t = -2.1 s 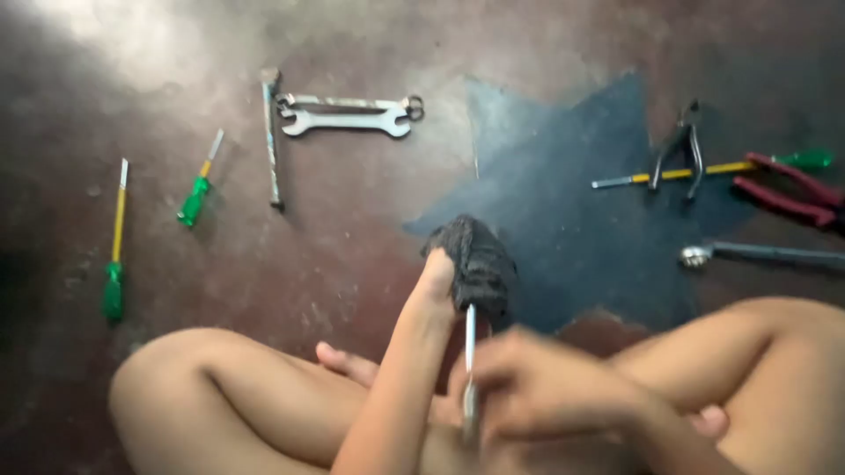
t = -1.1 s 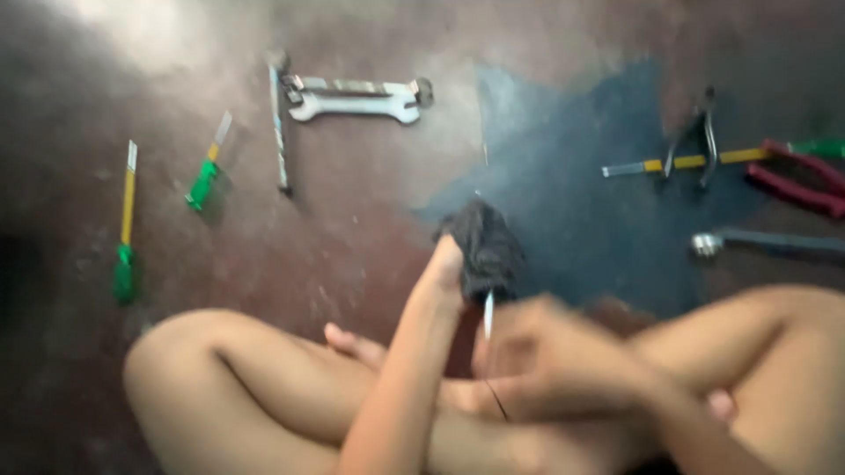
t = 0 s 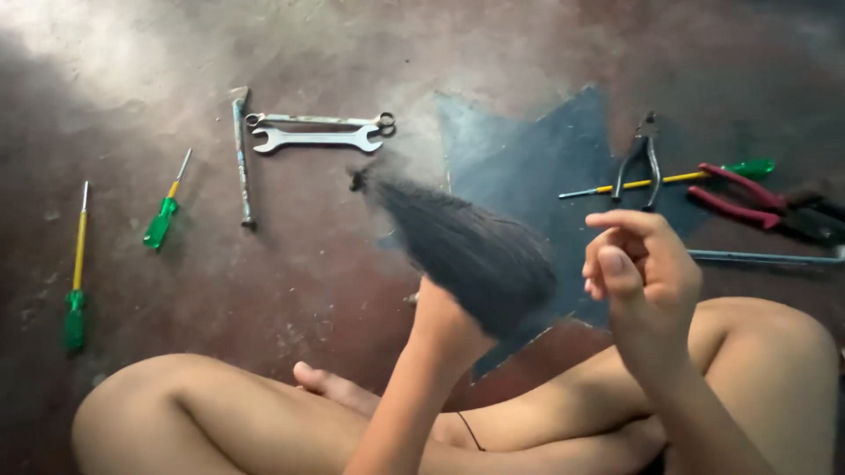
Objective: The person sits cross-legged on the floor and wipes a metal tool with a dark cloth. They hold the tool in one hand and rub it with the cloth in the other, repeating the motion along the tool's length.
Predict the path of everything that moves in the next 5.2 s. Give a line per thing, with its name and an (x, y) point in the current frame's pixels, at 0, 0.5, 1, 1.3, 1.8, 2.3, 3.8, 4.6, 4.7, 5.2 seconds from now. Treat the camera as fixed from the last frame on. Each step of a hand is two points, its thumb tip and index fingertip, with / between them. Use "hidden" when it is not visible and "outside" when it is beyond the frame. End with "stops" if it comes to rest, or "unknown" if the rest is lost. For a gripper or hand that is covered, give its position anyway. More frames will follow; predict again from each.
dark grey cloth: (469, 257) (439, 274) (445, 279) (475, 284) (460, 279) (456, 272) (506, 306) (447, 268) (463, 270) (485, 243)
pointed steel rod chisel: hidden hidden hidden (614, 236) (582, 239) (560, 240) (722, 239) (517, 186) (494, 192) (494, 192)
left hand: (525, 282)/(526, 256) (479, 260)/(485, 247) (498, 256)/(496, 265) (518, 249)/(517, 253) (511, 279)/(507, 278) (509, 281)/(494, 272) (538, 280)/(526, 269) (424, 267)/(438, 239) (424, 261)/(440, 238) (381, 224)/(417, 215)
right hand: (597, 243)/(590, 223) (470, 246)/(468, 233) (518, 251)/(560, 238) (625, 200)/(600, 233) (551, 232)/(540, 241) (570, 232)/(555, 238) (797, 189)/(738, 218) (542, 233)/(551, 216) (501, 236)/(497, 211) (544, 222)/(545, 162)

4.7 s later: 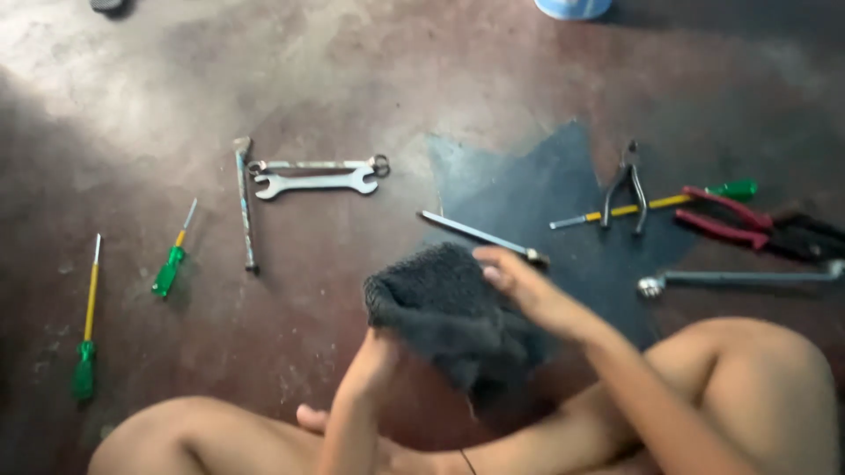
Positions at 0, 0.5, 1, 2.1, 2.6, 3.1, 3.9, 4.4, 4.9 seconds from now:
dark grey cloth: (449, 314) (466, 289) (496, 271) (464, 338) (480, 328) (481, 331) (411, 287) (416, 293) (404, 293)
pointed steel rod chisel: (483, 237) (483, 237) (483, 237) (483, 237) (483, 237) (483, 237) (480, 266) (476, 261) (481, 271)
black-handled cutting pliers: (627, 182) (627, 182) (627, 182) (627, 182) (627, 182) (627, 182) (627, 182) (548, 143) (448, 108)
long yellow screwdriver with green handle: (656, 205) (656, 205) (656, 205) (656, 205) (656, 205) (656, 205) (656, 205) (567, 170) (509, 168)
left hand: (411, 307)/(426, 284) (366, 276)/(400, 265) (408, 280)/(404, 264) (417, 317)/(427, 274) (507, 378)/(468, 285) (502, 338)/(468, 281) (376, 274)/(417, 257) (379, 276)/(420, 267) (348, 276)/(404, 256)
right hand: (484, 280)/(479, 254) (520, 267)/(518, 210) (541, 262)/(531, 231) (525, 338)/(520, 316) (526, 331)/(527, 296) (515, 369)/(507, 334) (524, 292)/(536, 279) (594, 183)/(605, 183) (524, 289)/(522, 275)

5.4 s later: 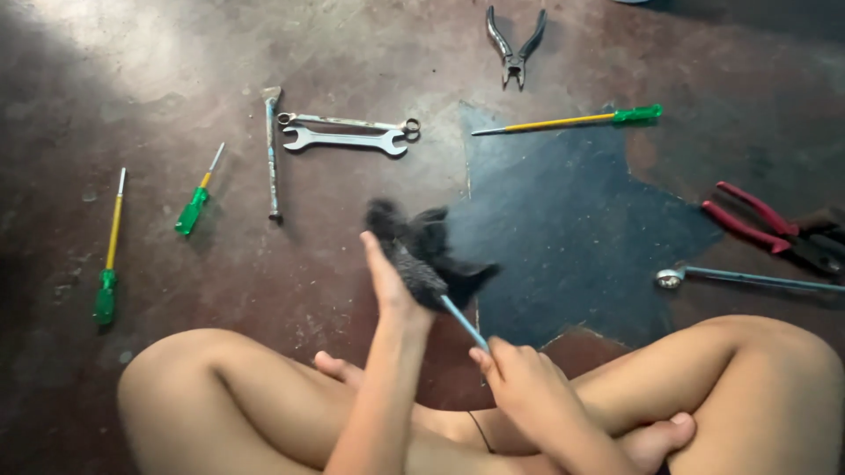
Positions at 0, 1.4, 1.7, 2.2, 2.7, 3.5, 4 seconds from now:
dark grey cloth: (422, 257) (450, 269) (398, 254) (410, 260) (451, 267) (404, 254) (401, 246)
pointed steel rod chisel: (459, 317) (478, 297) (554, 236) (610, 241) (472, 292) (463, 299) (503, 244)
long silver ring spanner: (758, 280) (758, 280) (758, 280) (715, 214) (620, 129) stops
left hand: (362, 233)/(428, 221) (428, 227)/(437, 235) (366, 229)/(387, 229) (380, 232)/(404, 233) (396, 235)/(416, 226) (352, 225)/(392, 215) (364, 238)/(400, 210)
right hand: (476, 349)/(495, 368) (479, 302)/(489, 324) (554, 288)/(540, 311) (604, 246)/(596, 261) (479, 317)/(490, 335) (483, 323)/(497, 338) (511, 309)/(506, 331)

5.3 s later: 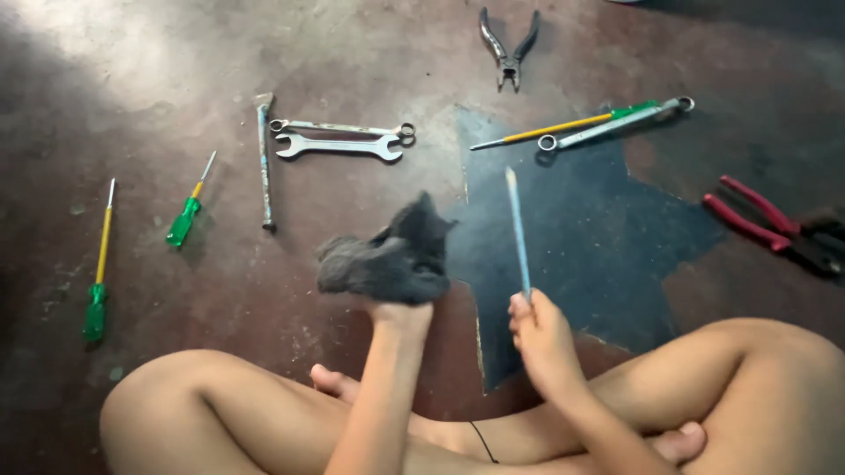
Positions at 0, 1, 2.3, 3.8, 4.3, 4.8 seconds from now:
dark grey cloth: (393, 259) (432, 248) (454, 267) (403, 258) (385, 260) (438, 262)
pointed steel rod chisel: (520, 244) hidden (471, 287) (443, 317) (546, 257) (500, 253)
left hand: (385, 231)/(415, 226) (352, 240)/(414, 219) (400, 247)/(462, 253) (333, 248)/(398, 226) (321, 261)/(370, 227) (373, 244)/(418, 227)
right hand: (520, 293)/(513, 312) (505, 279)/(503, 283) (476, 315)/(476, 329) (463, 347)/(471, 352) (527, 287)/(527, 304) (500, 306)/(493, 319)

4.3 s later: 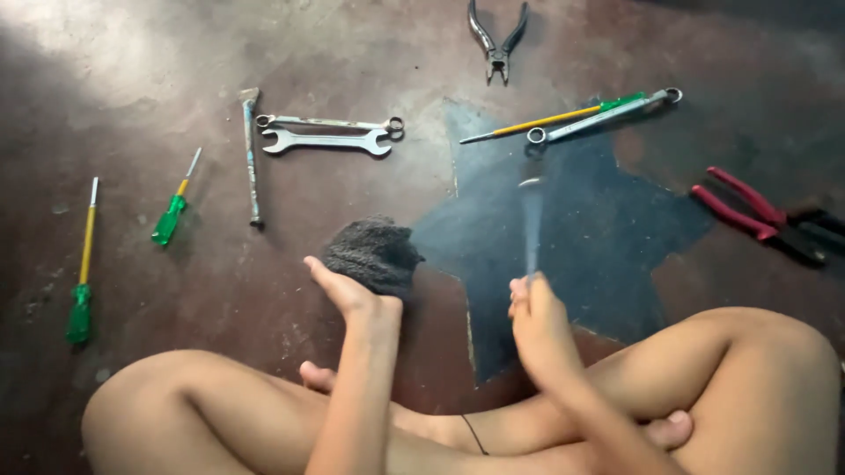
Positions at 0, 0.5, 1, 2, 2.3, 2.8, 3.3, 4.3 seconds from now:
dark grey cloth: (372, 256) (426, 257) (453, 224) (409, 256) (403, 257) (445, 271) (425, 277) (451, 256)
pointed steel rod chisel: (532, 251) (486, 247) (465, 263) (436, 305) (433, 310) (446, 275) (452, 332) (452, 282)
left hand: (307, 258)/(357, 222) (361, 239)/(405, 223) (415, 223)/(421, 207) (367, 222)/(406, 223) (359, 221)/(406, 223) (410, 235)/(444, 247) (378, 239)/(423, 235) (408, 217)/(448, 229)
right hand: (514, 281)/(514, 298) (487, 299)/(480, 313) (480, 315)/(488, 339) (464, 338)/(456, 356) (459, 341)/(458, 358) (462, 311)/(455, 330) (473, 339)/(472, 345) (476, 311)/(470, 330)

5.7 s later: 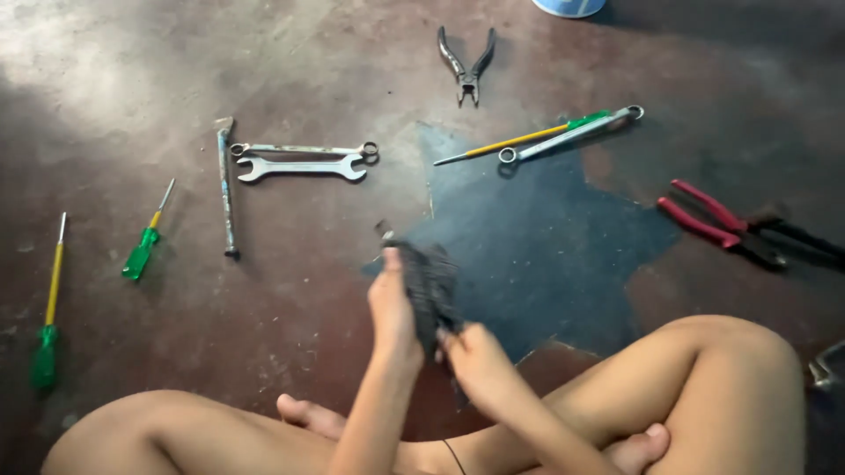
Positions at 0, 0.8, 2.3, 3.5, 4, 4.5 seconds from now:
dark grey cloth: (430, 293) (494, 288) (495, 297) (236, 269) (211, 277) (258, 275)
pointed steel rod chisel: (425, 306) (593, 287) (527, 272) (601, 204) stops
worn flat chisel with flaking paint: (226, 187) (226, 187) (226, 187) (226, 187) (226, 187) (224, 167)
left hand: (386, 250)/(421, 262) (490, 319)/(474, 304) (484, 313)/(473, 303) (184, 273)/(212, 223) (146, 301)/(173, 249) (202, 292)/(229, 249)
right hand: (441, 331)/(443, 356) (668, 255)/(653, 267) (546, 272)/(560, 268) (606, 288)/(607, 280) (188, 177)/(245, 193) (269, 199)/(270, 210)

